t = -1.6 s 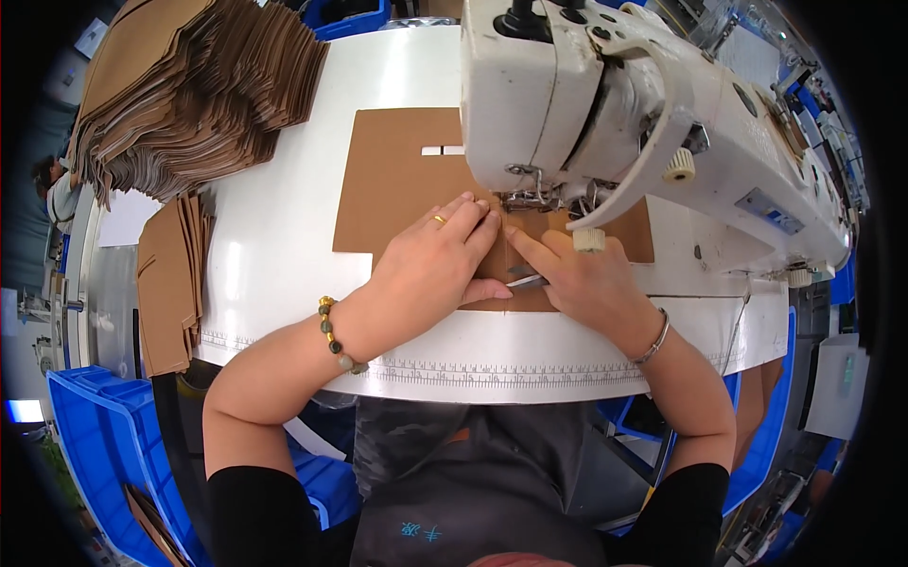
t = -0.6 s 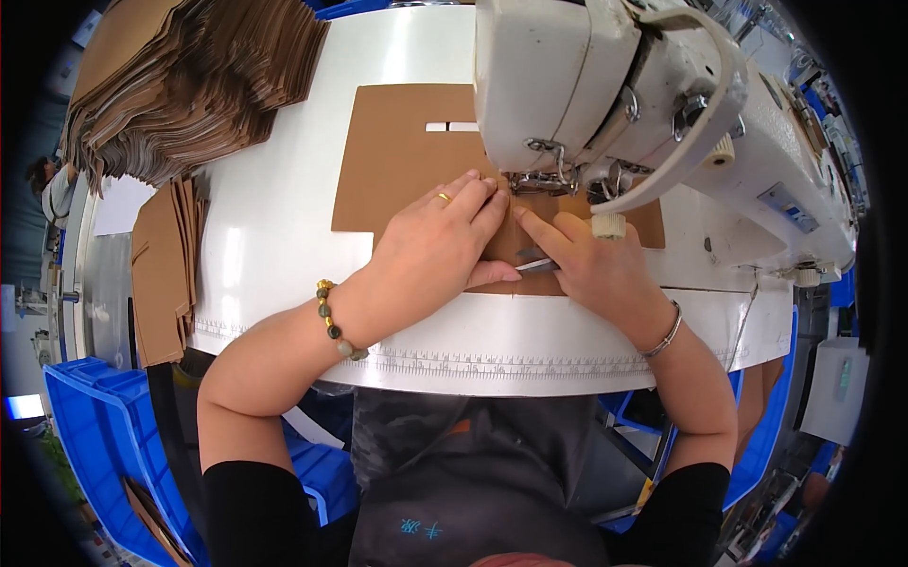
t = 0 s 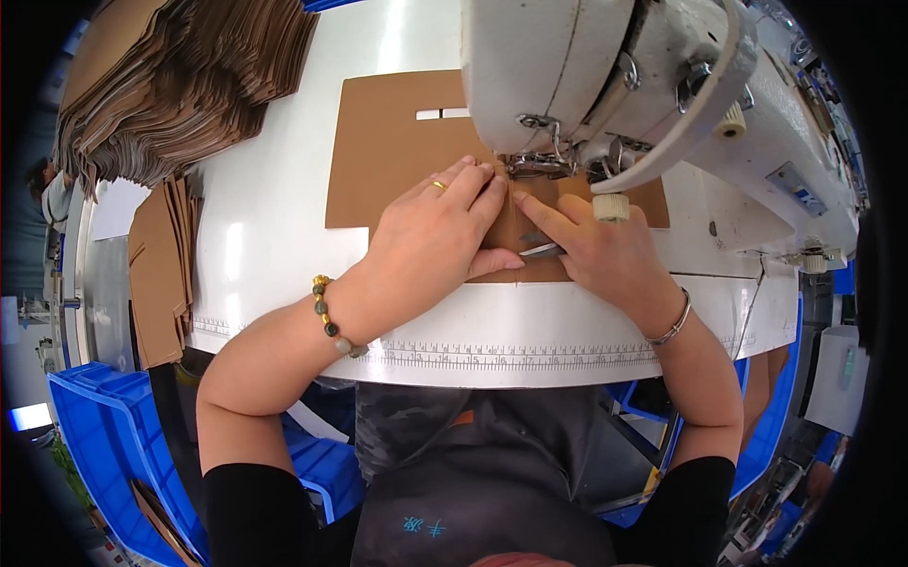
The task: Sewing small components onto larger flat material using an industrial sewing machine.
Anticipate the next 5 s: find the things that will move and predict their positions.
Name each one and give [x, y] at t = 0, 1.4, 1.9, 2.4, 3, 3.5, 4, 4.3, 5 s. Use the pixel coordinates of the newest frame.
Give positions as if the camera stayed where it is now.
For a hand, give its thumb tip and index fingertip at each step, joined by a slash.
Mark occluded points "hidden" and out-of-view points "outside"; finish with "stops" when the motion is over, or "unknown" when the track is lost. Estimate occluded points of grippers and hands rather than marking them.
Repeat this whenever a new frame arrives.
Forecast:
brown slotted fabric panel: [494, 170] [382, 248] [314, 311] [307, 311] [316, 305] [330, 306] [337, 305] [331, 305] [286, 329]
red-handled thread snips: [543, 248] [577, 239] [453, 287] [414, 287] [401, 287] [419, 247] [428, 225] [426, 229] [424, 237]
right hand: [555, 231]/[523, 199] [568, 249]/[554, 221] [454, 305]/[449, 277] [408, 302]/[415, 274] [406, 299]/[415, 285] [423, 261]/[432, 253] [432, 231]/[445, 224] [428, 236]/[439, 227] [421, 243]/[435, 231]

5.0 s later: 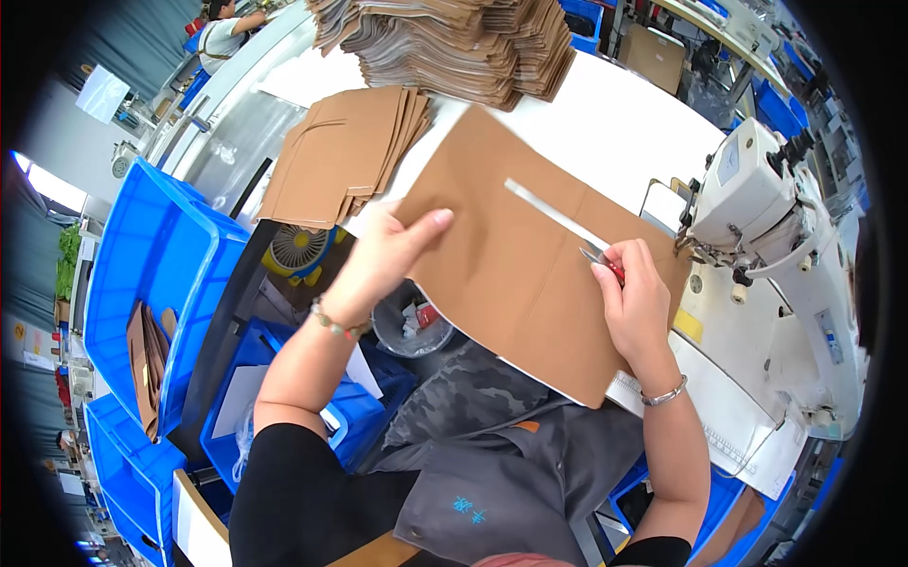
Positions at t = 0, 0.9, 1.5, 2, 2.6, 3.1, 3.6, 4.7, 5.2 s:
brown slotted fabric panel: [536, 255] [388, 139] stops
brown slotted fabric panel: hidden outside outside outside [533, 24] [569, 217] [655, 262] [660, 251] [660, 256]
red-handled thread snips: [604, 262] [604, 259] [592, 273] [587, 271] [577, 321] [624, 315] [718, 391] [660, 319] [658, 309]
left hand: [444, 209]/[447, 196] [241, 112]/[221, 107] outside outside [537, 119]/[539, 113] [555, 315]/[568, 288] [608, 317]/[637, 269] [647, 272]/[660, 266] [650, 249]/[643, 243]
right hand: [601, 265]/[613, 263] [593, 267]/[607, 259] [579, 278]/[597, 261] [574, 278]/[596, 261] [589, 299]/[599, 294] [644, 315]/[647, 289] [726, 383]/[729, 358] [664, 310]/[667, 290] [664, 303]/[674, 280]

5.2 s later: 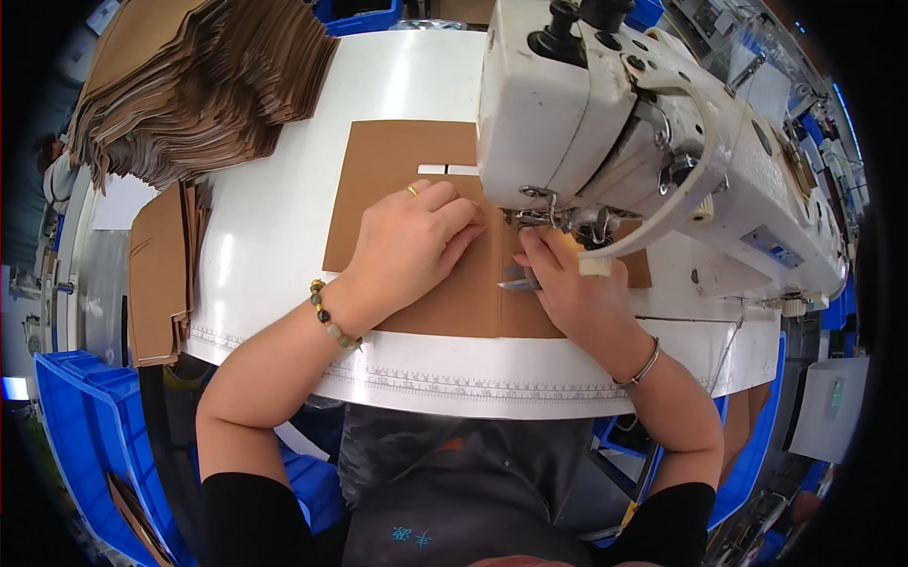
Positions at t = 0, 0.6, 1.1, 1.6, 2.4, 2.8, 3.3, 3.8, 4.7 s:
red-handled thread snips: [524, 281] [525, 279] [531, 279] [528, 298] [533, 292] [531, 291] [542, 283] hidden hidden
left hand: [475, 227]/[463, 225] [488, 244]/[502, 231] [500, 249]/[506, 236] [481, 239]/[483, 233] [470, 208]/[460, 200] [494, 283]/[491, 244] [504, 302]/[495, 207] [514, 296]/[501, 210] [515, 294]/[500, 209]

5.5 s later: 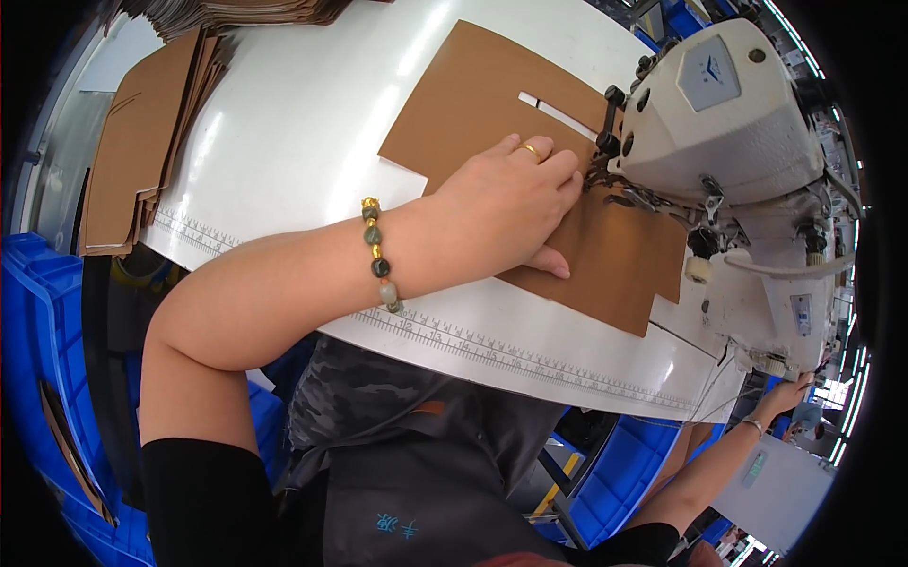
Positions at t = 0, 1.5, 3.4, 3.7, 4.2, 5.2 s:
red-handled thread snips: hidden [620, 296] [550, 283] [550, 281] [554, 280] [567, 280]
left hand: [552, 263]/[567, 174] [552, 195]/[549, 189] [526, 265]/[559, 190] [527, 261]/[563, 188] [528, 259]/[560, 193] [532, 274]/[562, 196]
right hand: [808, 373]/[803, 370] [628, 267]/[628, 229] [563, 277]/[558, 230] [563, 273]/[557, 225] [563, 274]/[556, 224] [572, 280]/[559, 228]

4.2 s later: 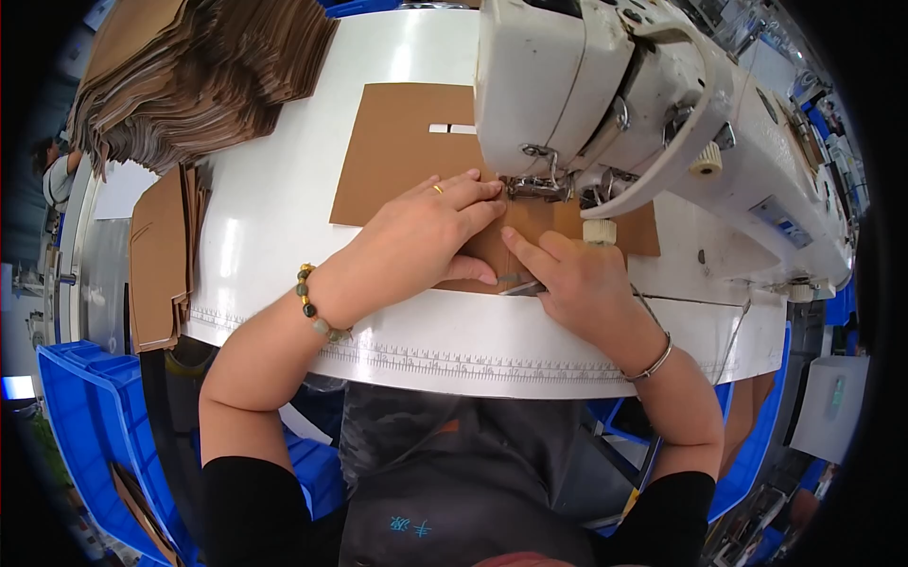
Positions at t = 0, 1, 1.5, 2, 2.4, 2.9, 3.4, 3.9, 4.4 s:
brown slotted fabric panel: [494, 184] [495, 184] [497, 179] [431, 215] [387, 292] [385, 287] [387, 282] [426, 259] [431, 245]
red-handled thread snips: [525, 285] [538, 281] [596, 256] [576, 259] [499, 300] [390, 320] [376, 315] [575, 273] [574, 267]
left hand: [487, 275]/[498, 206] [494, 286]/[501, 207] [495, 280]/[502, 202] [409, 329]/[410, 251] [350, 381]/[332, 337] [344, 314]/[334, 303] [347, 319]/[336, 300] [269, 373]/[260, 367] [270, 353]/[264, 348]
right hand: [536, 277]/[508, 234] [546, 279]/[511, 236] [563, 251]/[536, 237] [570, 268]/[554, 245] [505, 315]/[490, 282] [401, 340]/[397, 312] [391, 332]/[387, 309] [575, 285]/[572, 271] [583, 281]/[580, 270]

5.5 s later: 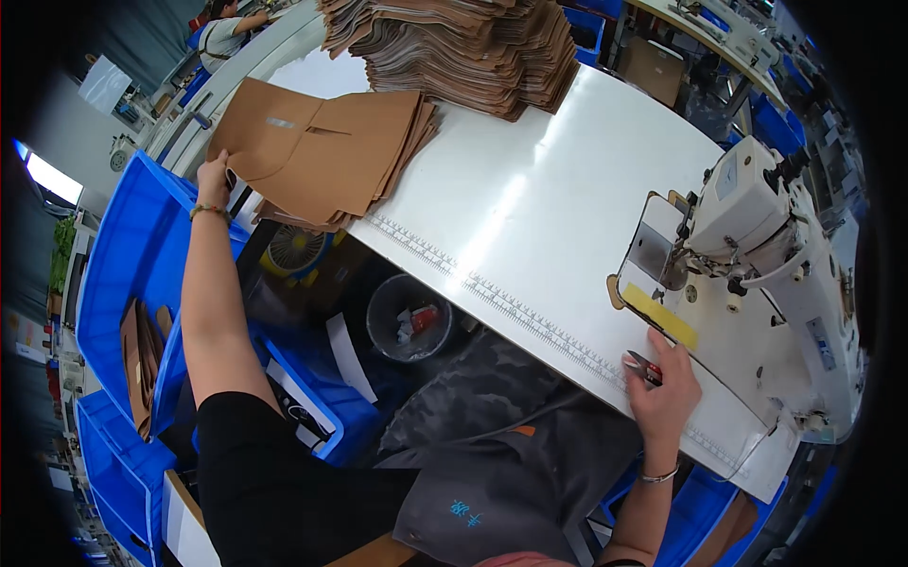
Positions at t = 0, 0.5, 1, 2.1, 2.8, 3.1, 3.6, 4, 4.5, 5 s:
brown slotted fabric panel: [315, 145] [390, 141] stops
brown slotted fabric panel: outside outside outside outside outside [574, 15] [567, 214] [575, 219] [651, 274] [663, 264]
red-handled thread snips: [645, 370] [639, 370] [636, 390] [634, 387] [629, 385] [626, 409] [606, 332] [637, 320] [710, 375] hidden
left hand: [225, 143]/[230, 148] [305, 130]/[270, 114] [414, 26]/[399, 11] outside outside [571, 103]/[566, 98] [545, 326]/[549, 317] [535, 280]/[555, 239] [608, 322]/[637, 280] [625, 331]/[651, 281]
right hand: [629, 370]/[653, 333] [625, 371]/[650, 331] [618, 365]/[645, 349] [620, 362]/[642, 356] [618, 361]/[640, 357] [622, 371]/[638, 362] [622, 323]/[628, 298] [654, 316]/[655, 297] [727, 372]/[723, 345] [817, 422]/[823, 410]

